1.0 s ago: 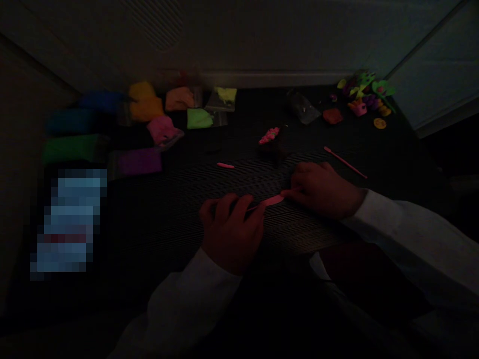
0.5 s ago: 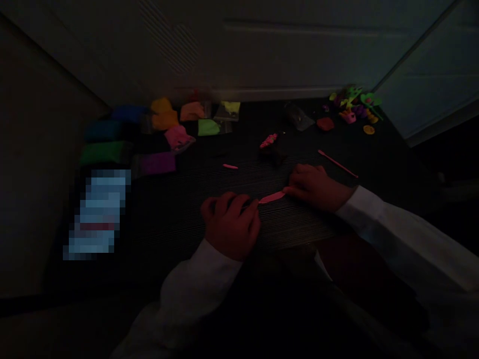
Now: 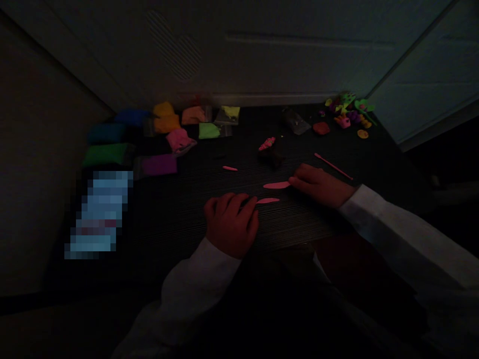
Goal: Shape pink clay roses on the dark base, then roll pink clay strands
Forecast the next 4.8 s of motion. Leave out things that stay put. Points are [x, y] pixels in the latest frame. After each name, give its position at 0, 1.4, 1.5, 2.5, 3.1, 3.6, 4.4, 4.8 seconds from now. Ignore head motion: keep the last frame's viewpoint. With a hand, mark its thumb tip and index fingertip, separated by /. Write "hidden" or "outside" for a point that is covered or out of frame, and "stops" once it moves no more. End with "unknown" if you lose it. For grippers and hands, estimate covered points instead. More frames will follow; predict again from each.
pink plastic clay knife: [286, 184] [301, 184] [294, 191] [272, 199] stops
long pink clay strand: [260, 201] [263, 200] [263, 201] [253, 204] [249, 205] stops
left hand: [255, 214]/[258, 200] [258, 213]/[260, 198] [255, 214]/[258, 200] [249, 209]/[252, 201] [246, 209]/[246, 205] [245, 209]/[247, 205] [252, 218]/[258, 205] [253, 219]/[258, 203]
right hand: [291, 181]/[297, 188] [312, 181]/[312, 189] [304, 187]/[305, 196] [276, 196]/[283, 203] [278, 197]/[283, 201] stops

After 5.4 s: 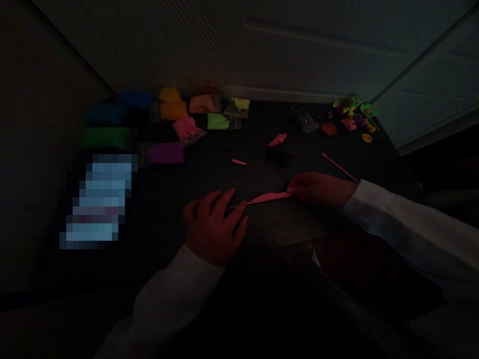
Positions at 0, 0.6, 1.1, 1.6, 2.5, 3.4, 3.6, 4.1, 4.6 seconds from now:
pink plastic clay knife: [278, 195] [278, 194] [278, 192] [290, 188] [313, 184] stops
long pink clay strand: [253, 202] [253, 201] [255, 200] [258, 210] [261, 202] [264, 200] [265, 198] [268, 197] [270, 197]
left hand: [244, 218]/[247, 204] [244, 218]/[247, 204] [243, 219]/[247, 204] [239, 211]/[242, 205] [236, 213]/[237, 206] [244, 209]/[244, 199] [261, 215]/[266, 199] [267, 214]/[269, 200] [267, 215]/[269, 198]
right hand: [288, 193]/[292, 196] [290, 191]/[296, 195] [292, 190]/[297, 193] [303, 186]/[309, 191] [289, 203]/[287, 200] [295, 199]/[289, 186] [284, 216]/[276, 196] stops

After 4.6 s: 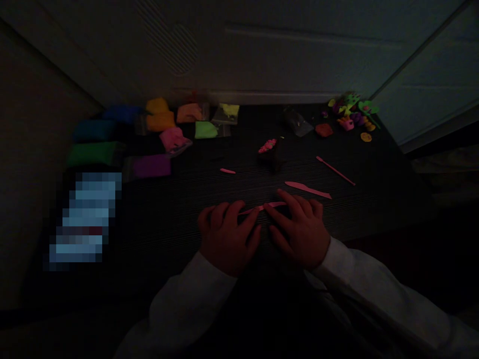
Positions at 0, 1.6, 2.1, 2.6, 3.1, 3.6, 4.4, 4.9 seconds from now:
long pink clay strand: [260, 207] [268, 206] [269, 205] [269, 205] [259, 207] [265, 205] stops
left hand: [257, 228]/[259, 209] [277, 228]/[275, 205] [274, 219]/[272, 206] [276, 222]/[273, 206] [274, 226]/[273, 205] [282, 224]/[282, 201] stops
right hand: [273, 229]/[266, 206] [286, 225]/[280, 207] unknown

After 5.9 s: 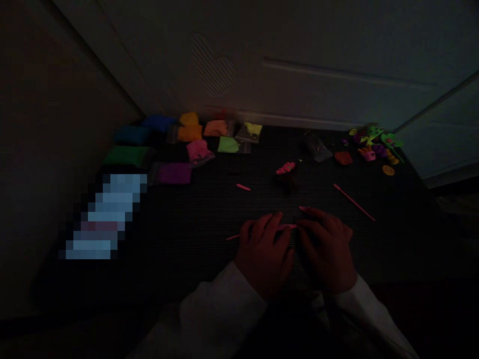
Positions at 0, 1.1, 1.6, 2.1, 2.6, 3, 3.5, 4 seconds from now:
long pink clay strand: [278, 227] [281, 226] [244, 234] [276, 228] [277, 227] [271, 229] [263, 233] [260, 232]
left hand: [293, 249]/[293, 228] [299, 252]/[298, 227] [306, 253]/[301, 226] [293, 249]/[293, 227] [295, 249]/[295, 227] [285, 247]/[287, 227] [234, 243]/[238, 231] [234, 240]/[235, 233]
right hand: [303, 231]/[299, 224] [309, 232]/[303, 223] [313, 232]/[306, 223] [308, 233]/[301, 221] [309, 235]/[300, 222] [324, 237]/[315, 226] [301, 252]/[291, 231] [259, 258]/[253, 234]

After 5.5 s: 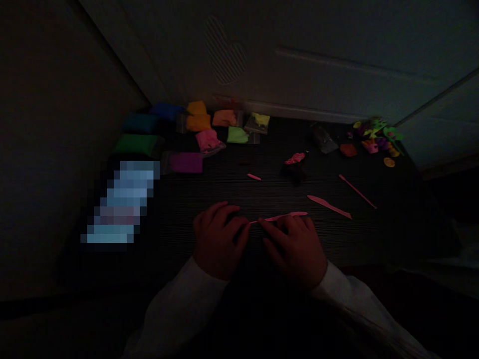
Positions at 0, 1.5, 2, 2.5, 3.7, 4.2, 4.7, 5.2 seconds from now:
left hand: [246, 226]/[247, 222] [240, 227]/[242, 225] [241, 228]/[242, 225] [239, 228]/[241, 225] [235, 229]/[239, 224] [233, 227]/[237, 223] [235, 227]/[239, 222] [233, 232]/[243, 227]
right hand: [267, 242]/[260, 220] [262, 244]/[253, 224] [259, 246]/[249, 226] [252, 247]/[243, 224] [253, 247]/[241, 227] [251, 248]/[239, 229] [254, 247]/[241, 228] [258, 244]/[248, 227]

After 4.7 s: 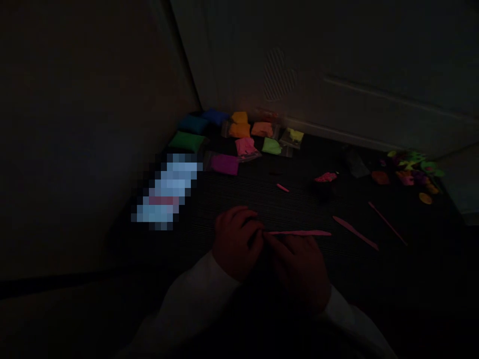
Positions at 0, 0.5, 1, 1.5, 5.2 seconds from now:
left hand: [260, 232]/[263, 228] [257, 237]/[266, 233] [265, 245]/[275, 233] [266, 243]/[275, 232] [266, 247]/[269, 234]
right hand: [274, 256]/[264, 234] [279, 253]/[271, 234] [296, 250]/[287, 233] [291, 255]/[282, 232] unknown

